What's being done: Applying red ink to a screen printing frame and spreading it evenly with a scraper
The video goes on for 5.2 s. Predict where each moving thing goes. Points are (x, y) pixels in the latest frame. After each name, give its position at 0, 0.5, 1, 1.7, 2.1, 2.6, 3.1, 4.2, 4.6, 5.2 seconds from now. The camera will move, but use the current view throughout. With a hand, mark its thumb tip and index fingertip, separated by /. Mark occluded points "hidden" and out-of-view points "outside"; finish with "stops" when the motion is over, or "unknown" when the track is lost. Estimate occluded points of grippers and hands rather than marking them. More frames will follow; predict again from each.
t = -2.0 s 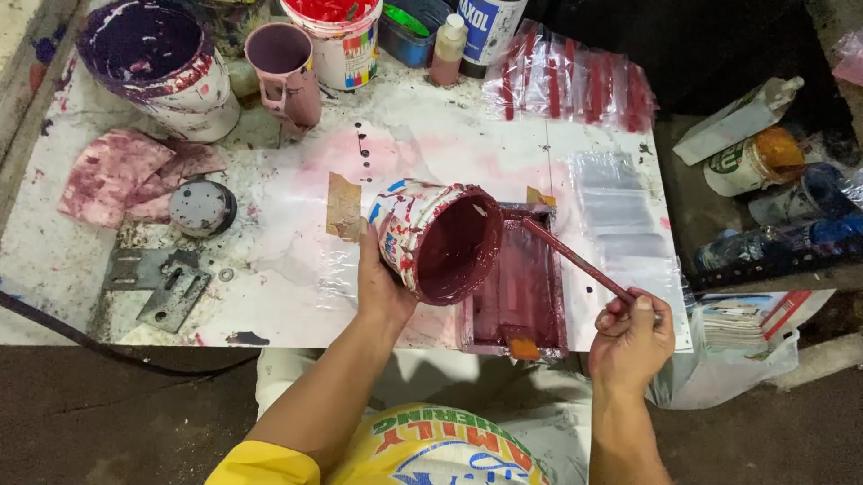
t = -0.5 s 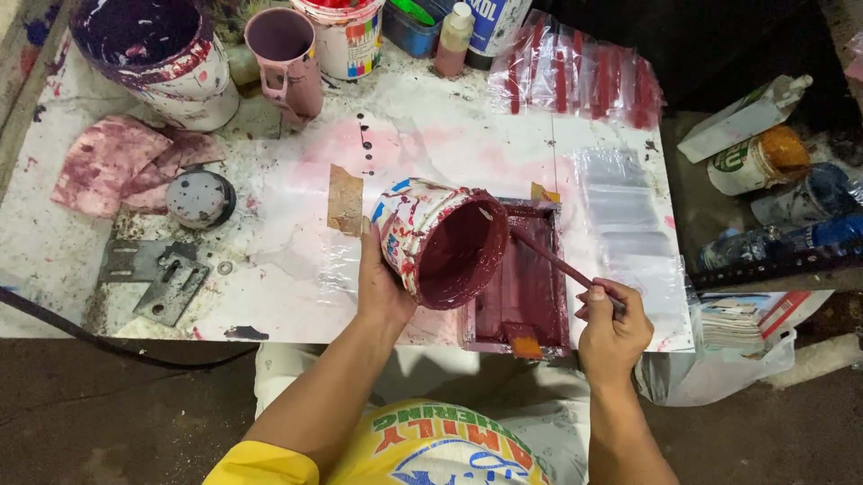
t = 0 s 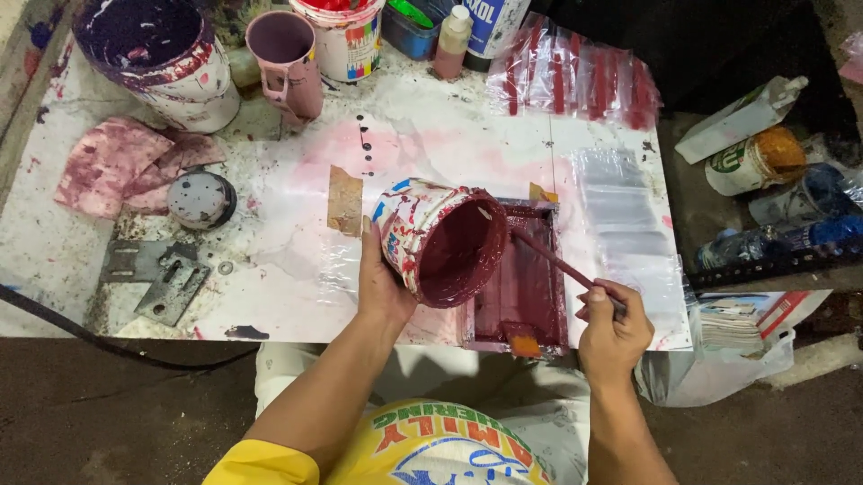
paint-smeared tub of dark red ink: (442, 242) (443, 245) (437, 249) (438, 180) (439, 94) (438, 76) (443, 105) stops
ink-coated stirring stick: (564, 267) (611, 270) (480, 324) (451, 219) (483, 112) (483, 73) stops
left hand: (369, 216)/(405, 210) (368, 217)/(407, 212) (361, 228)/(400, 212) (363, 164)/(370, 165) (387, 108)/(394, 117) (396, 93)/(402, 100) (401, 222)/(394, 207) (479, 304)/(466, 269) (500, 325)/(473, 258) (496, 345)/(476, 263)
right hand: (600, 287)/(597, 285) (678, 305)/(671, 303) (493, 354)/(516, 295) (456, 249)/(454, 206) (464, 150)/(465, 120) (463, 128)/(472, 98) (593, 228)/(608, 200) (542, 364)/(547, 341) (517, 353)/(519, 324) (516, 354)/(516, 329)

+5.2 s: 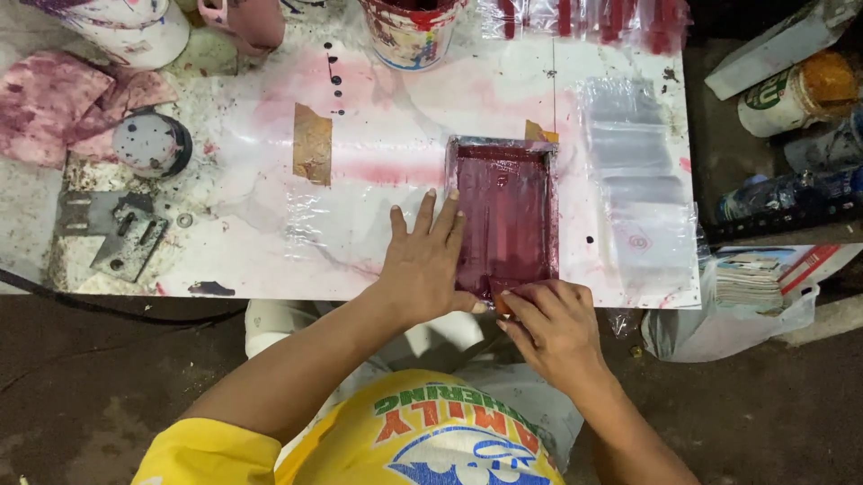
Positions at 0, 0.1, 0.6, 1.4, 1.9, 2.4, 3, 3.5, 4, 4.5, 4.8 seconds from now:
small orange scraper: (503, 298) (503, 298) (499, 287) (497, 285) (502, 286) (518, 216) (519, 165) (516, 165) (521, 168) (517, 159) (506, 155)
right hand: (500, 320)/(500, 294) (499, 320)/(500, 296) (504, 298)/(503, 290) (497, 280)/(508, 281) (505, 283)/(500, 273) (525, 207)/(521, 208) (528, 167)/(532, 164) (518, 167)/(525, 156) (526, 170)/(532, 161) (522, 160)/(524, 147) (514, 159)/(510, 150)

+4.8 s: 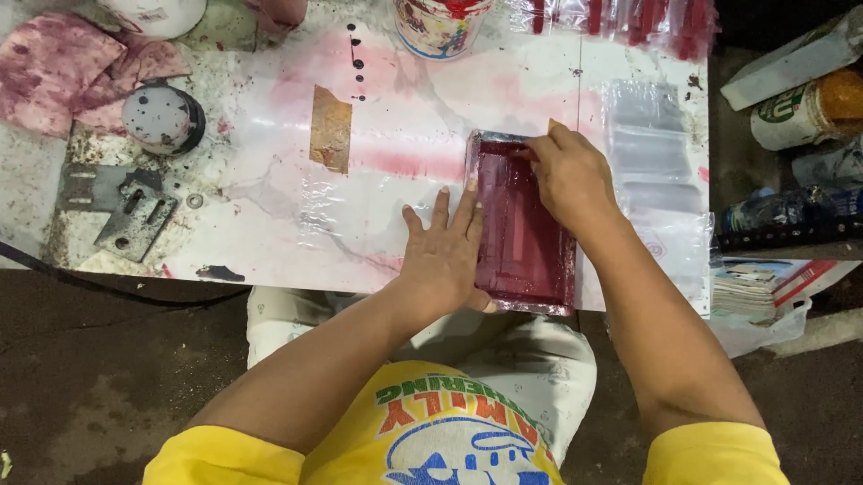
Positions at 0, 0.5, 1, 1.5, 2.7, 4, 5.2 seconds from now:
small orange scraper: (527, 154) (517, 157) (517, 275) (538, 171) (530, 161) (532, 175) (522, 281)
right hand: (536, 158)/(532, 148) (520, 156)/(524, 156) (519, 275)/(521, 277) (543, 176)/(545, 167) (535, 166)/(535, 159) (536, 180)/(544, 171) (521, 281)/(533, 288)

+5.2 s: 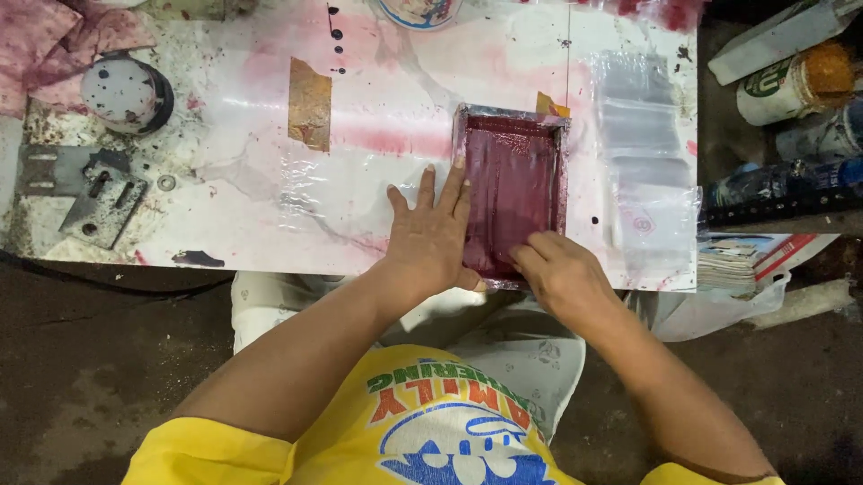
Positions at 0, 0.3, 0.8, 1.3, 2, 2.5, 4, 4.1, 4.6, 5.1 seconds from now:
small orange scraper: (511, 259) (535, 182) (526, 146) (520, 132) (512, 259) (554, 163) (509, 206) (512, 245) (545, 179) (526, 143)
right hand: (510, 259)/(522, 265) (540, 187)/(545, 180) (526, 148)/(538, 131) (526, 135)/(526, 123) (515, 257)/(518, 257) (564, 164)/(570, 149) (514, 207)/(526, 212) (513, 246)/(521, 248) (549, 180)/(551, 172) (525, 144)/(537, 130)

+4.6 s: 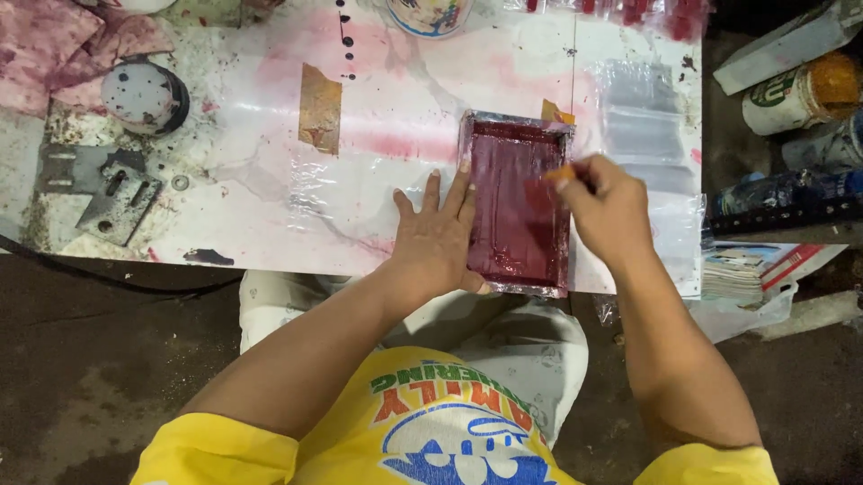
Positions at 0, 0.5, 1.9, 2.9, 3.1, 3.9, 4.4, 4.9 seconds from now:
small orange scraper: (550, 183) (532, 148) (521, 263) (533, 148) (534, 152) (517, 215) (522, 244) (541, 142)
right hand: (554, 184)/(556, 176) (531, 148)/(542, 135) (524, 263)/(528, 258) (534, 150)/(546, 139) (536, 155)/(550, 147) (522, 215)/(534, 223) (530, 246)/(533, 234) (547, 145)/(558, 140)

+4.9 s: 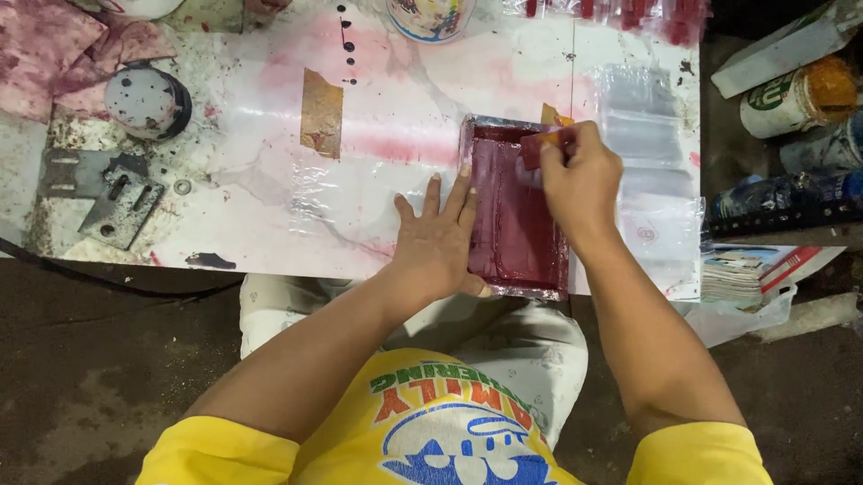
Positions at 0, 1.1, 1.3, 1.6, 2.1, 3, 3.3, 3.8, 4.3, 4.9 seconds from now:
small orange scraper: (542, 145) (506, 134) (501, 151) (511, 255) (540, 184) (538, 149) (523, 140) (518, 263) (520, 276) (549, 158)
right hand: (548, 148)/(559, 143) (511, 135)/(512, 134) (502, 158)/(511, 160) (513, 261)/(518, 260) (547, 185)/(552, 176) (541, 153)/(545, 133) (527, 142)/(530, 137) (519, 263)/(531, 271) (521, 274)/(519, 273) (556, 157)/(567, 144)

